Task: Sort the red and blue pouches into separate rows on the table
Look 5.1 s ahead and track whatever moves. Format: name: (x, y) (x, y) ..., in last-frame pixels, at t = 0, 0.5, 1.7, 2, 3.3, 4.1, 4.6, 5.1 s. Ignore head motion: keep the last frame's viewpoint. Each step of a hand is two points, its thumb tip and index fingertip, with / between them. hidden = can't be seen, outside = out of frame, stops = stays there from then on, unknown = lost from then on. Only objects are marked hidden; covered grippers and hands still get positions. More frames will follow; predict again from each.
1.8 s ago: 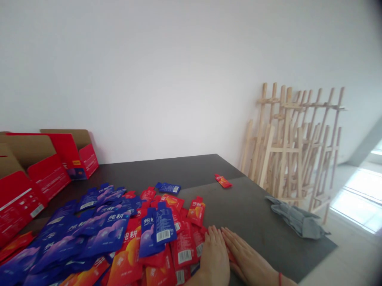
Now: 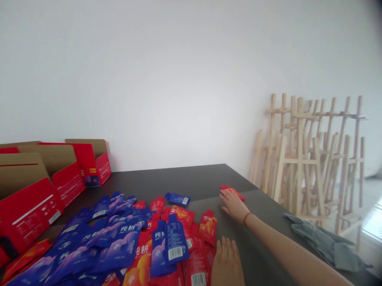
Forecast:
red pouch: (208, 227) (218, 227) (246, 256) (247, 258) (247, 254) (237, 198) (227, 194) (223, 195)
red pouch: (210, 257) (210, 257) (210, 257) (210, 257) (210, 257) (210, 257) (210, 257) (225, 275)
left hand: (236, 262)/(234, 243) (230, 250)/(231, 235) (224, 251)/(226, 256) (229, 260)/(237, 254) outside/(244, 258) (238, 267)/(238, 245) (237, 261)/(238, 247) (211, 222)/(209, 208)

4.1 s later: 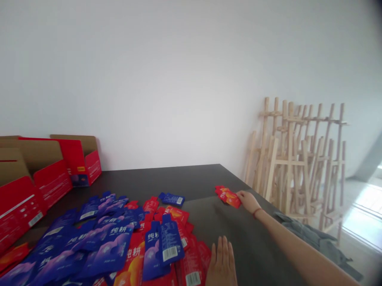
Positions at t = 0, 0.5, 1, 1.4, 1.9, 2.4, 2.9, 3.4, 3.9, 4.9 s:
red pouch: (230, 198) (221, 194) (217, 195) (217, 195) (217, 195) (217, 195) (217, 195) (217, 195) hidden hidden
red pouch: (204, 256) (204, 256) (217, 275) (228, 257) (236, 261) (229, 257) (244, 262) (228, 196) (213, 191) (214, 195)
left hand: (231, 266)/(231, 244) (230, 261)/(231, 247) (205, 222)/(203, 208) (213, 229)/(215, 217) (237, 272)/(231, 248) (231, 273)/(221, 243) (225, 259)/(230, 266) (229, 270)/(230, 261) (228, 273)/(231, 263) (232, 269)/(234, 266)
right hand: (233, 195)/(234, 195) (224, 193)/(226, 191) (217, 270)/(207, 243) (244, 277)/(225, 257) (237, 263)/(230, 248) outside/(228, 254) (244, 267)/(233, 262) (234, 203)/(227, 198) (207, 203)/(207, 196) unknown

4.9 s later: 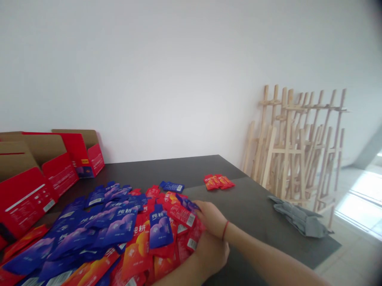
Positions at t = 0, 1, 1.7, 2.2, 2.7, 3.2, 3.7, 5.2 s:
blue pouch: hidden (225, 229) (238, 238) (251, 205) (245, 200) stops
red pouch: (182, 214) (182, 214) (182, 214) (182, 214) (182, 214) (182, 214) (187, 208) (224, 231)
left hand: (226, 243)/(228, 241) (227, 252)/(227, 227) (222, 233)/(225, 241) (213, 230)/(220, 227) (216, 232)/(220, 232) (218, 233)/(219, 233) (217, 236)/(219, 228) (225, 246)/(220, 226)

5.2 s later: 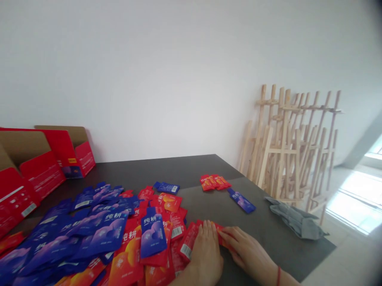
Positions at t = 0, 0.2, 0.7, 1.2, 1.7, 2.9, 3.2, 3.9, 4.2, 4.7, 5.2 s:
red pouch: (220, 234) (220, 231) (221, 181) (219, 183) (216, 178) (221, 182) (221, 182) (221, 182) (221, 182) (221, 182) hidden
red pouch: (189, 241) (189, 241) (189, 241) (189, 241) (189, 241) (225, 228) (220, 242) (221, 243) (220, 243) (227, 227) (215, 182)
left hand: (220, 249)/(215, 228) (219, 243)/(215, 222) (217, 244)/(216, 225) (218, 244)/(216, 226) (218, 242)/(216, 229) (214, 229)/(214, 224) (205, 229)/(211, 229) (231, 264)/(211, 230) (231, 265)/(214, 230) (206, 232)/(211, 218) (209, 236)/(212, 221)
right hand: (231, 248)/(216, 235) (230, 237)/(217, 231) (220, 180)/(220, 176) (217, 185)/(217, 180) (214, 186)/(210, 182) (232, 226)/(222, 227) (224, 241)/(217, 222) (227, 265)/(222, 234) (232, 255)/(216, 234) (236, 228)/(226, 223) (215, 183)/(213, 178)

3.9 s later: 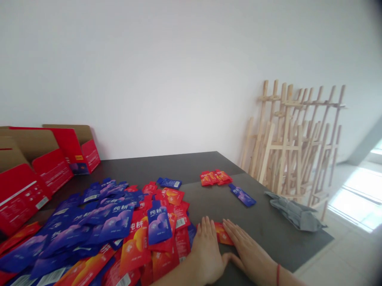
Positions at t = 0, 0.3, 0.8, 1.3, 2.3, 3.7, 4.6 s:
red pouch: (221, 234) (221, 234) (228, 219) (216, 177) stops
red pouch: (181, 217) (181, 217) (181, 217) (181, 217) (179, 220) (225, 231) (235, 232)
left hand: (231, 252)/(213, 223) (231, 254)/(215, 223) (207, 224)/(212, 212) (210, 228)/(213, 215) unknown
right hand: (228, 254)/(222, 226) (232, 245)/(217, 225) (236, 220)/(227, 216) (216, 179)/(214, 174) (179, 234)/(170, 212) (230, 250)/(226, 223) (235, 236)/(225, 229)

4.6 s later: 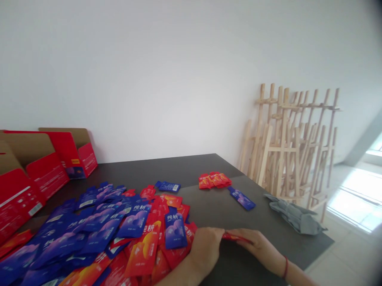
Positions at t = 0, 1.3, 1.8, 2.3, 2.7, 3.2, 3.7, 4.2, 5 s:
red pouch: (235, 237) (202, 183) (199, 183) stops
blue pouch: (175, 230) (175, 230) (172, 235) (204, 215) (224, 237) (225, 229) (221, 236) (223, 238) (233, 197)
left hand: (219, 236)/(226, 235) (222, 238)/(220, 217) (222, 238)/(223, 220) (232, 257)/(236, 257) (218, 240)/(218, 232) (215, 224)/(215, 227) (214, 249)/(216, 226) (231, 265)/(226, 232) (211, 232)/(219, 220)
right hand: (236, 241)/(226, 234) (202, 187)/(205, 180) (167, 257)/(167, 221) (213, 214)/(203, 210) (228, 236)/(219, 230) (224, 230)/(217, 225) (229, 245)/(214, 227) (236, 250)/(219, 228) (242, 206)/(234, 197)

